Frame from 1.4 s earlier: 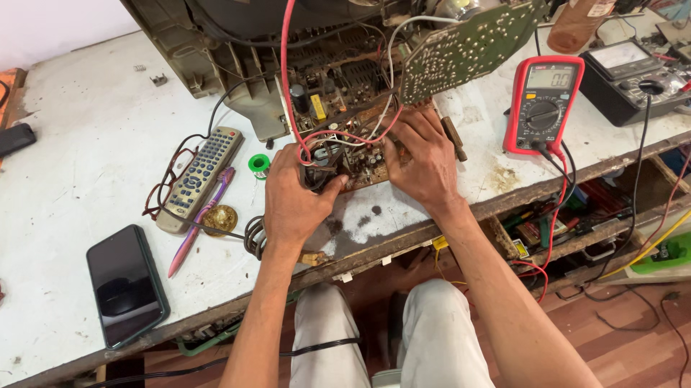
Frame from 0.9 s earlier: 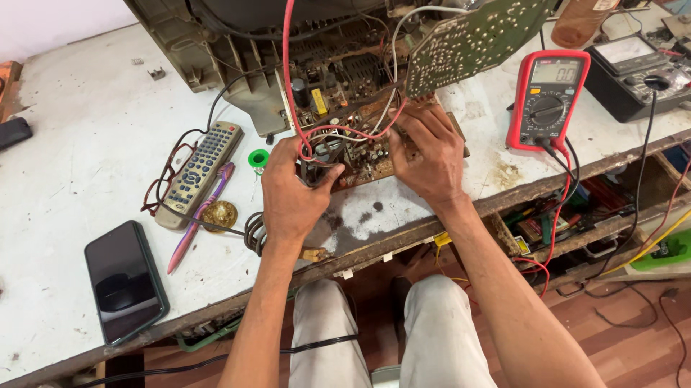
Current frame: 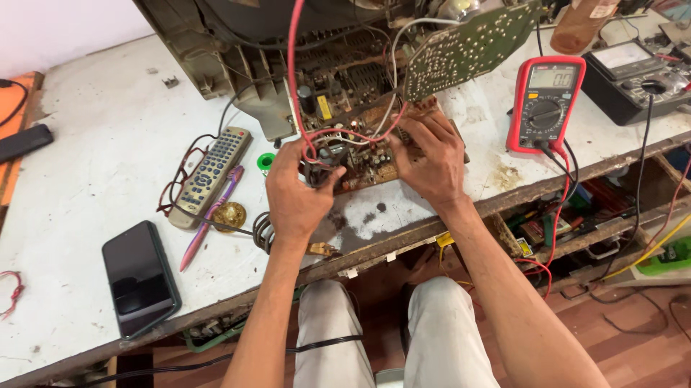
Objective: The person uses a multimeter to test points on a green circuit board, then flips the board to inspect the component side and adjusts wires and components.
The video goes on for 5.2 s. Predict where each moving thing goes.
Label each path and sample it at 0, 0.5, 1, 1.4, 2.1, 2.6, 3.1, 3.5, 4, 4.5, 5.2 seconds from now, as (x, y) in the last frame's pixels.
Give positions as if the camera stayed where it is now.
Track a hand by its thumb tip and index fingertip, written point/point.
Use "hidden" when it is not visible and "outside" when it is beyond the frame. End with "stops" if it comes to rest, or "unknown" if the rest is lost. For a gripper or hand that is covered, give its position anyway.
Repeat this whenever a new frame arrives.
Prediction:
left hand: (346, 170)/(316, 143) (344, 173)/(318, 151) (345, 173)/(318, 151) (345, 172)/(318, 150) (345, 173)/(321, 151) (346, 173)/(321, 150) (354, 181)/(324, 143) (351, 178)/(326, 145) (351, 175)/(324, 147) (355, 183)/(325, 142) (356, 188)/(325, 142)

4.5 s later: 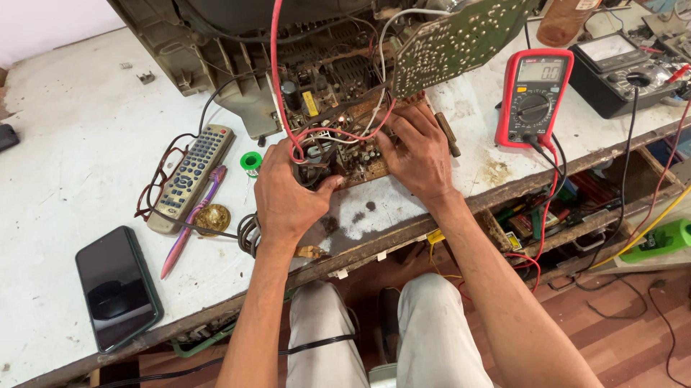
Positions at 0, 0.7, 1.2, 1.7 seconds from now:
left hand: (342, 181)/(310, 139) (344, 186)/(310, 139) (331, 182)/(314, 144) (334, 169)/(296, 126)
right hand: (378, 131)/(381, 113) (378, 134)/(383, 115) (377, 141)/(380, 120) (399, 132)/(404, 116)

